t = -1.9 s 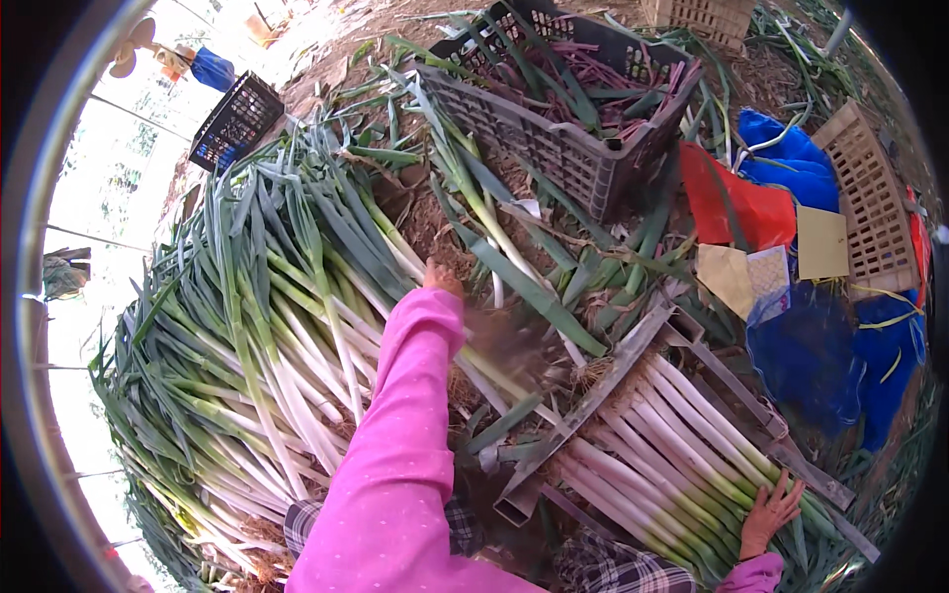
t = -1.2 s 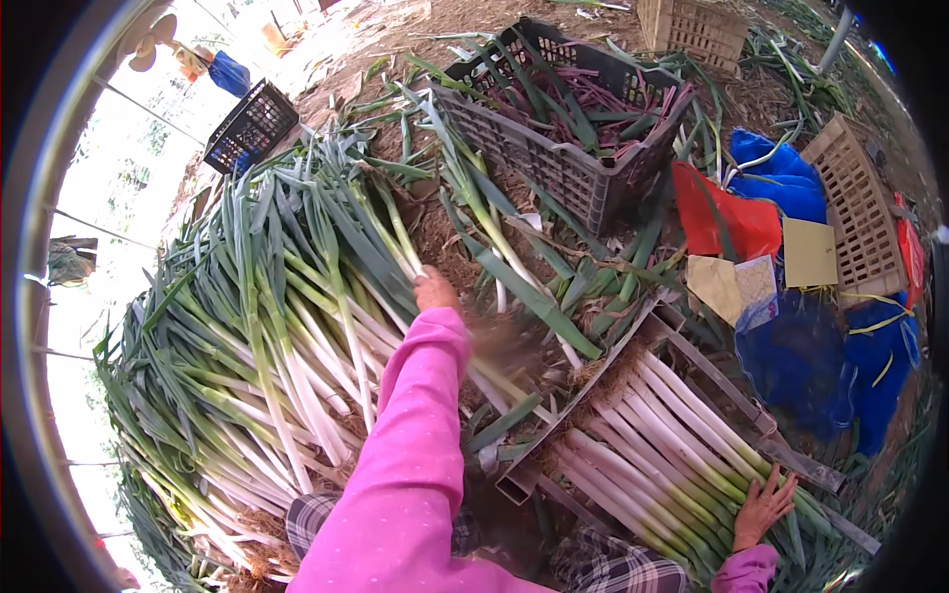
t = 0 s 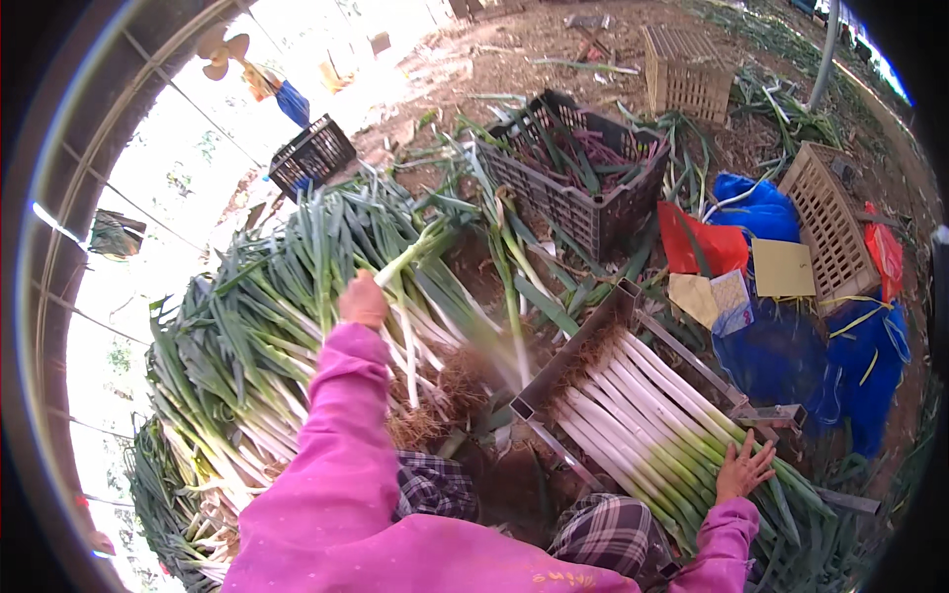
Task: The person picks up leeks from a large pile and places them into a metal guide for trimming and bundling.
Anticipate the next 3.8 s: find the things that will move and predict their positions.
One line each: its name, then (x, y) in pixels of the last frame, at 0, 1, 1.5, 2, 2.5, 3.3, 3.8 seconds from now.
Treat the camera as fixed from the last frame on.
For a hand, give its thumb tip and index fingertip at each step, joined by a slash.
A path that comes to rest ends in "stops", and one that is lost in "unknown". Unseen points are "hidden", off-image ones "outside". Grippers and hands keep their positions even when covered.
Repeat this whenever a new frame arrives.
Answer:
single leek: (397, 264) hidden (802, 549) outside outside outside outside
long leek leaf: hidden (866, 489) (815, 520) hidden hidden hidden hidden
left hand: (370, 282)/(366, 281) (447, 427)/(501, 217) (682, 490)/(720, 486) (649, 563)/(673, 568) outside outside (639, 584)/(660, 579)
right hand: (735, 443)/(753, 429) (722, 433)/(745, 418) (805, 499)/(785, 495) unknown

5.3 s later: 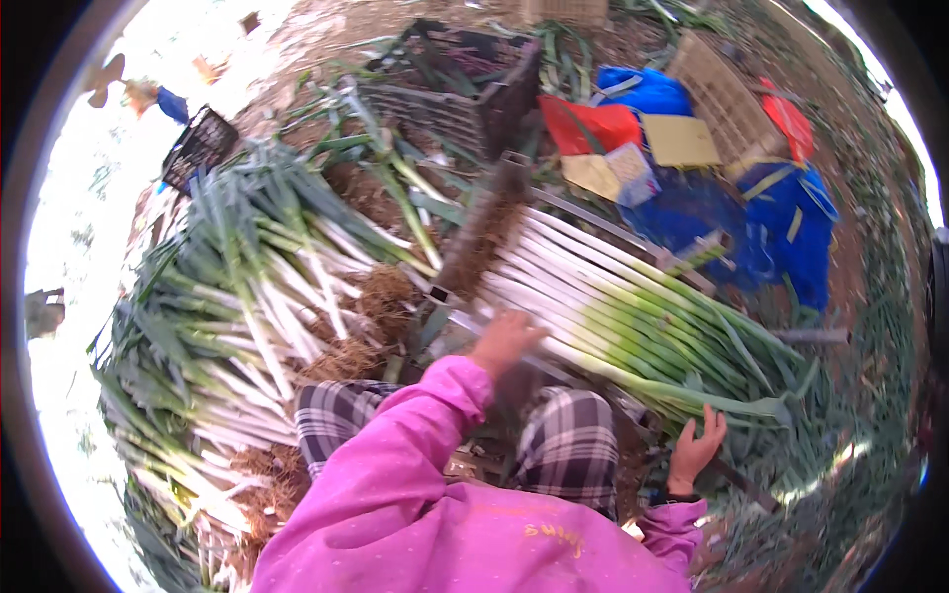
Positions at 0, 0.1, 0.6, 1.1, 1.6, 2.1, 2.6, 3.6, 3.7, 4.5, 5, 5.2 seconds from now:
single leek: (415, 225) (415, 225) (415, 225) (420, 222) (430, 109) (607, 353) (595, 352) hidden hidden hidden hidden hidden
pair of leeks: (408, 170) (408, 170) (408, 170) (408, 170) (408, 170) (408, 170) (408, 170) (411, 179) (403, 178) (181, 197) hidden hidden
left hand: (538, 339)/(551, 328) (535, 336)/(550, 326) (461, 357)/(464, 349) (447, 268)/(438, 273) (441, 204)/(427, 173) (546, 327)/(561, 318) (435, 223)/(441, 203) (437, 222)/(426, 224) (441, 221)/(431, 224) unknown
right hand: (702, 422)/(714, 409) (691, 418)/(699, 400) (656, 401)/(657, 389) (661, 416)/(661, 405) (651, 406)/(652, 396) (648, 405)/(651, 387) (647, 412)/(647, 400) (655, 418)/(658, 404) (657, 420)/(660, 405) (587, 311)/(591, 290) (180, 485)/(168, 383) unknown

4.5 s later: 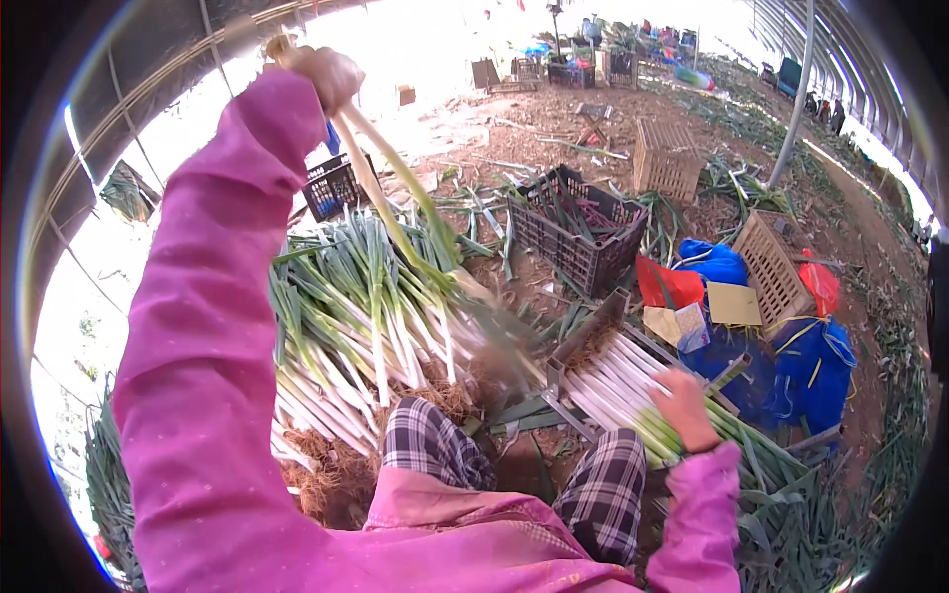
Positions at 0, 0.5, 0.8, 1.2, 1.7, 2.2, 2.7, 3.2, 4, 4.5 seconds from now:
pair of leeks: (403, 208) (433, 115) (715, 99) (846, 389) (679, 431) (669, 440) (665, 438) (645, 433) (649, 423) (649, 423)
bunch of leeks: hidden hidden hidden hidden hidden hidden hidden (384, 320) (384, 320) (374, 337)
right hand: (650, 389)/(654, 377) (335, 375)/(352, 311) (744, 299)/(688, 201) unknown

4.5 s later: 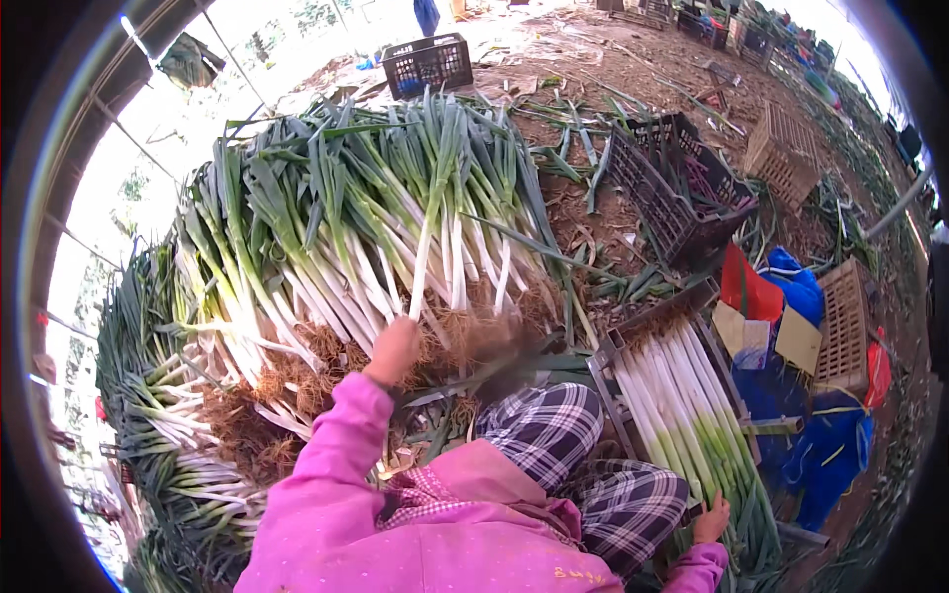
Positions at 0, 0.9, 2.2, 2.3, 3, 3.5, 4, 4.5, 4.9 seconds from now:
bunch of leeks: (427, 237) (467, 226) (698, 463) (691, 454) (697, 429) (717, 434) (747, 431) (728, 417) (724, 416)
left hand: (417, 330)/(412, 328) (466, 278)/(458, 276) (682, 364)/(690, 363) (666, 359)/(674, 357) (639, 341)/(645, 334) (676, 380)/(691, 373) (700, 387)/(712, 381) (698, 367)/(712, 357) (692, 410)/(690, 404)
right hand: (700, 503)/(721, 488) (756, 423)/(765, 407) (702, 530)/(698, 538) (689, 529)/(688, 537) (720, 499)/(740, 483) (727, 508)/(739, 493) (750, 519)/(768, 504) (743, 477)/(752, 459) (741, 473)/(746, 459)

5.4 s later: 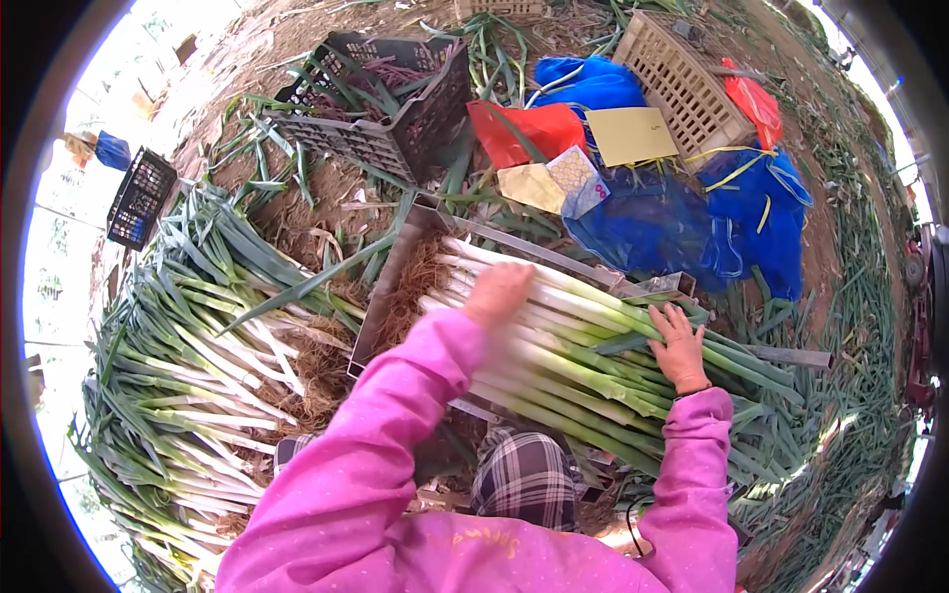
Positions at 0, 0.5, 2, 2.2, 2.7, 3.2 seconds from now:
bunch of three leeks: hidden (185, 353) (213, 316) (154, 337) (116, 504) (149, 546)
left hand: (519, 276)/(523, 269) (298, 302)/(299, 288) (283, 330)/(290, 320) (244, 324)/(247, 303) (157, 379)/(140, 351) (148, 457)/(135, 416)
right hand: (649, 342)/(653, 304) (656, 325)/(662, 296) (699, 388)/(713, 357) (497, 377)/(485, 361) (171, 393)/(174, 392) (208, 451)/(174, 370)

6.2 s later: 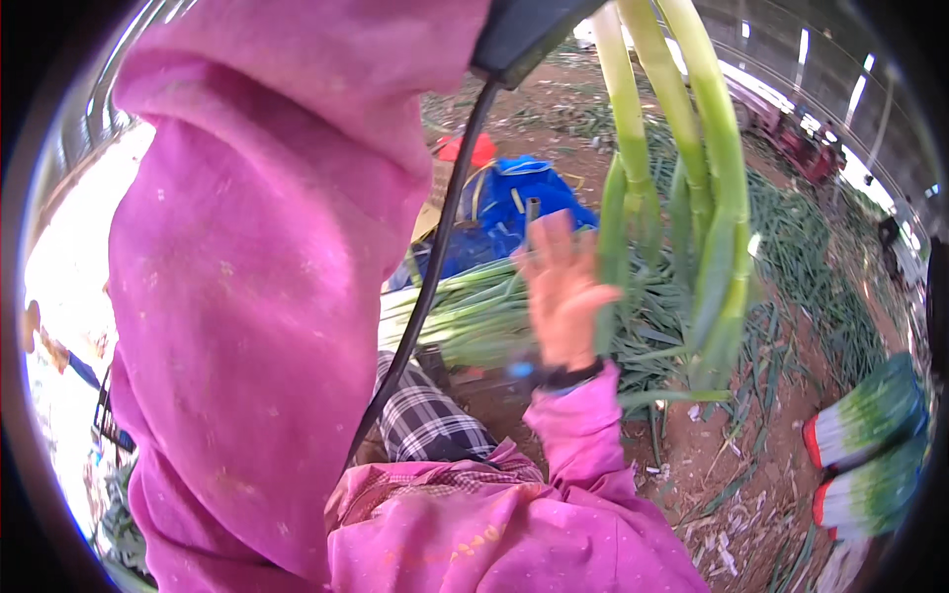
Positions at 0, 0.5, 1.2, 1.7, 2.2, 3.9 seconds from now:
bunch of three leeks: (675, 133) (462, 240) (430, 313) (409, 327) stops
left hand: outside (321, 239)/(320, 230) (342, 348)/(341, 353) (363, 342)/(348, 332) (266, 350)/(268, 348) (268, 449)/(279, 438)
right hand: (609, 288)/(581, 218) (570, 235)/(579, 224) (531, 278)/(541, 281) (454, 323)/(456, 292) (474, 324)/(469, 288) (480, 314)/(478, 280)

